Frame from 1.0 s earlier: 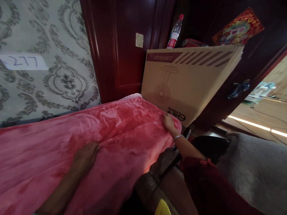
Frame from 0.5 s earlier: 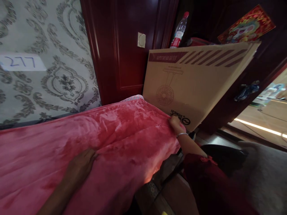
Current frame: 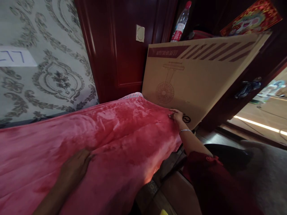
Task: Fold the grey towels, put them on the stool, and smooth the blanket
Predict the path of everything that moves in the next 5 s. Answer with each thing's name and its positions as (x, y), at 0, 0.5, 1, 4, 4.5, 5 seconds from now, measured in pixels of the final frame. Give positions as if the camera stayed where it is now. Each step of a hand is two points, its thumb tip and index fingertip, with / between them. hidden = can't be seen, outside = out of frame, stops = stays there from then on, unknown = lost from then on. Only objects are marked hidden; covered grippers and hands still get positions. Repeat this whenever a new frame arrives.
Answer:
pink fleece blanket: (85, 152) (84, 152) (85, 152) outside (49, 180) (58, 180)
left hand: (90, 155)/(92, 154) (90, 154)/(91, 154) (88, 155)/(88, 154) (64, 163)/(52, 171) (84, 153)/(76, 159) unknown

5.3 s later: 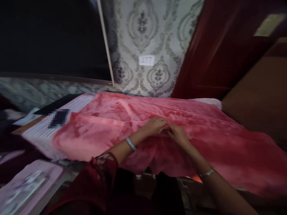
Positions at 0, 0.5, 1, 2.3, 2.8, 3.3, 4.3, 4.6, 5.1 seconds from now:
pink fleece blanket: (157, 137) (145, 133) (145, 134) (143, 138) (156, 108) (147, 124) (152, 123) (147, 124) (147, 125)
left hand: (165, 127)/(166, 126) (94, 121)/(99, 118) (74, 119)/(76, 119) outside outside (80, 78)/(79, 75) (96, 109)/(95, 108) (86, 121)/(84, 122) (85, 122)/(81, 124)
right hand: (167, 130)/(163, 127) (167, 140)/(167, 139) (165, 139)/(165, 137) unknown

